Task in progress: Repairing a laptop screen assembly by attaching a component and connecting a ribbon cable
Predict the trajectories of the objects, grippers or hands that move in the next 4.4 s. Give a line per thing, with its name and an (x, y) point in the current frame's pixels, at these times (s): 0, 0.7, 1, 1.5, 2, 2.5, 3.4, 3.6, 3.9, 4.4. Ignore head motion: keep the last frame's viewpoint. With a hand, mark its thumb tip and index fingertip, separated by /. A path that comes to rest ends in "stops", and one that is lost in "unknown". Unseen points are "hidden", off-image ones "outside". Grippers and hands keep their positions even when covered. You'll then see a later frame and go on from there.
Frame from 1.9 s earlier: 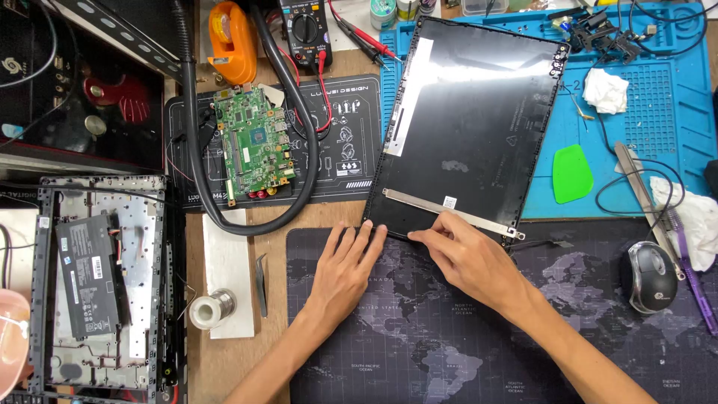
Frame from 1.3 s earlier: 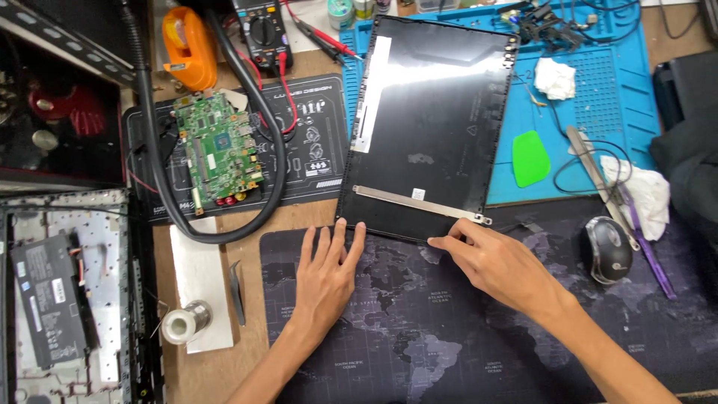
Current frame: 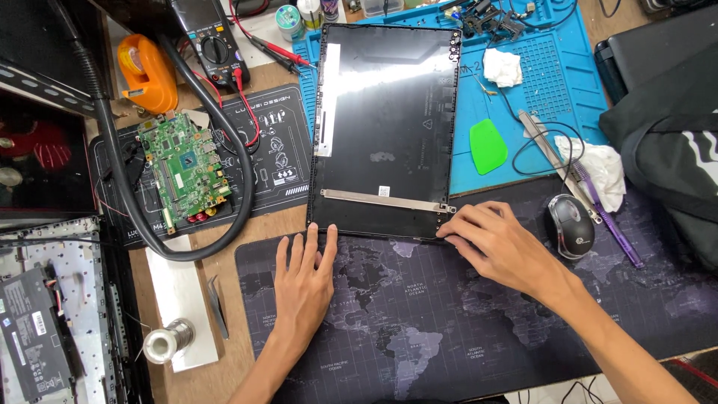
thin black display cable with connector: (438, 239) (439, 235) (448, 228) (456, 222) (460, 231) (446, 232) (436, 228) (435, 226) (438, 223) (440, 217)
right hand: (453, 240)/(440, 237) (449, 236)/(442, 231) (457, 214)/(447, 212) (467, 229)/(474, 221) (479, 218)/(470, 223) (468, 232)/(459, 232) (457, 228)/(447, 230) (454, 223)/(446, 226) (459, 222)/(451, 227) (469, 225)/(460, 229)

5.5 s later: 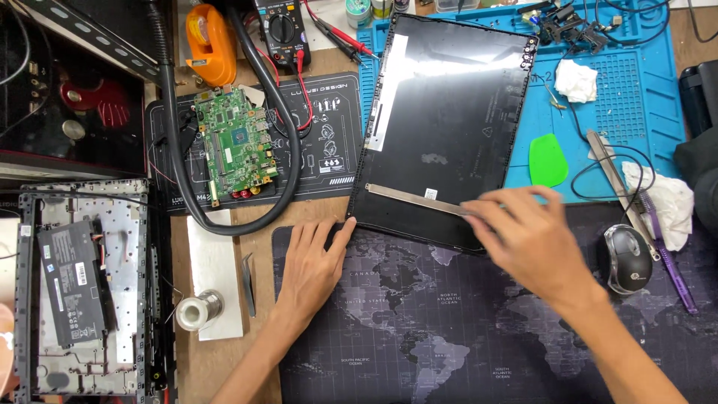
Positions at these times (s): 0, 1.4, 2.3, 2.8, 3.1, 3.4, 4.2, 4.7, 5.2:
silver metal hinge bracket: (431, 203) (415, 227) (416, 229) (416, 230) (415, 230) (416, 230) (416, 231) (417, 230) (424, 220)
left hand: (339, 236)/(351, 219) (330, 236)/(350, 223) (333, 236)/(352, 225) (332, 233)/(350, 225) (331, 231)/(348, 218) (335, 234)/(351, 220) (341, 227)/(354, 209) (347, 226)/(354, 209) (357, 219)/(358, 202)
right hand: (469, 218)/(468, 209) (427, 232)/(410, 227) (424, 237)/(407, 231) (423, 238)/(408, 234) (423, 240)/(406, 234) (421, 242)/(405, 233) (416, 241)/(405, 233) (419, 239)/(402, 229) (419, 223)/(411, 218)

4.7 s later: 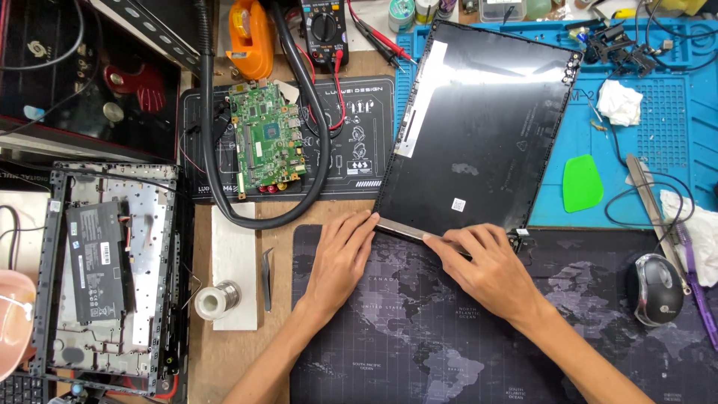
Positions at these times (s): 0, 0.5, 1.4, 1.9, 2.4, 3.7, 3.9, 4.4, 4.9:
left hand: (372, 232)/(381, 216) (382, 226)/(385, 209) (375, 220)/(380, 208) (375, 239)/(388, 218) (372, 241)/(387, 218) (366, 241)/(384, 219) (366, 242)/(382, 221) (366, 240)/(383, 222) (365, 241)/(378, 233)
right hand: (444, 251)/(428, 240) (446, 235)/(438, 229) (439, 239)/(430, 231) (441, 238)/(430, 230) (426, 233)/(403, 217) (427, 235)/(401, 217) (426, 234)/(401, 217) (425, 233)/(402, 218) (426, 228)/(399, 214)

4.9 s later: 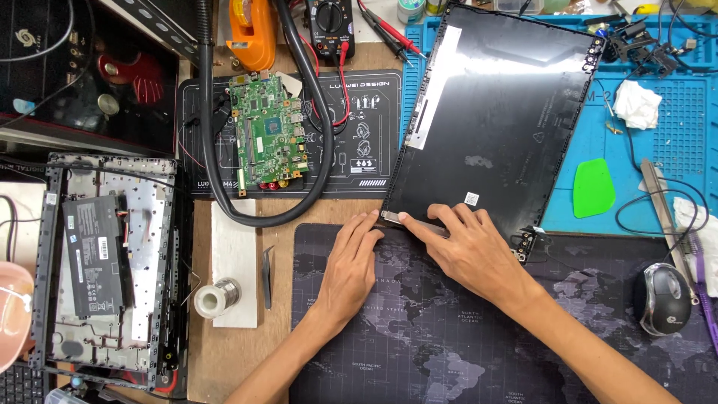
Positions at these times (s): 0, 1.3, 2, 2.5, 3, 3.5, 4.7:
silver metal hinge bracket: (451, 236) (459, 237) (462, 219) stops
left hand: (368, 243)/(381, 235) (389, 209)/(384, 190) (370, 213)/(376, 204) (372, 241)/(388, 219) (368, 247)/(383, 222) (374, 214)/(377, 204) (385, 210)/(382, 205)
right hand: (431, 231)/(403, 217) (434, 235)/(409, 225) (450, 214)/(430, 196) (441, 209)/(427, 197) (413, 221)/(394, 217) (410, 222)/(393, 218) (398, 228)/(400, 226)

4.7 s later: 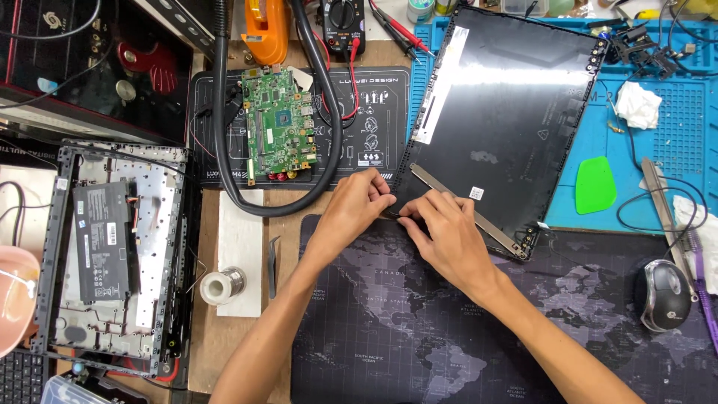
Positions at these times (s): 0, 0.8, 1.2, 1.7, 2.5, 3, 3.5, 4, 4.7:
silver metal hinge bracket: (467, 210) (467, 210) (467, 210) (468, 207) (468, 219) (460, 222) (457, 226) stops
left hand: (391, 202)/(388, 197) (379, 210)/(382, 205) (389, 214)/(386, 214) (389, 212)/(386, 215) (389, 214)/(386, 215) (386, 214)/(384, 214) (381, 220)/(389, 214) (374, 215)/(386, 207) (370, 214)/(389, 205)
right hand: (404, 220)/(405, 217) (404, 221)/(407, 220) (404, 220)/(405, 217) (451, 202)/(450, 200) (448, 220)/(451, 223) (441, 220)/(441, 223) (439, 226)/(435, 224) (442, 229)/(436, 228) (411, 226)/(397, 211)

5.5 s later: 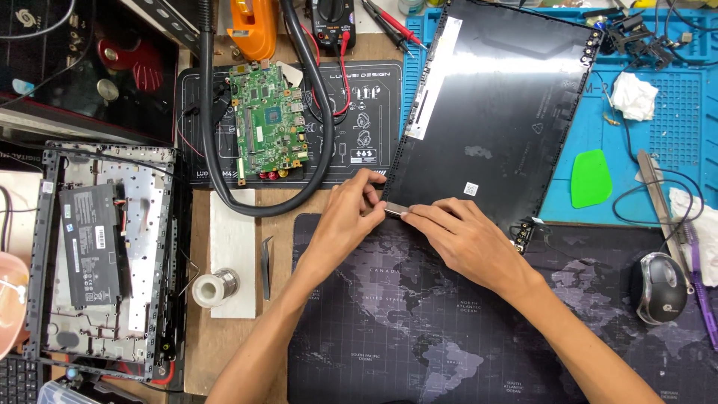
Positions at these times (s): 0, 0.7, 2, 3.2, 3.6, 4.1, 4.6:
left hand: (383, 209)/(385, 182) (387, 208)/(385, 186) (374, 230)/(387, 215) (372, 229)/(382, 213) (370, 229)/(382, 212) (371, 231)/(387, 217) (372, 232)/(398, 212)
right hand: (422, 225)/(409, 219) (425, 226)/(410, 220) (403, 213)/(404, 212) (397, 212)/(401, 212) (393, 212)/(399, 205) (394, 211)/(398, 208) (492, 218)/(483, 214)

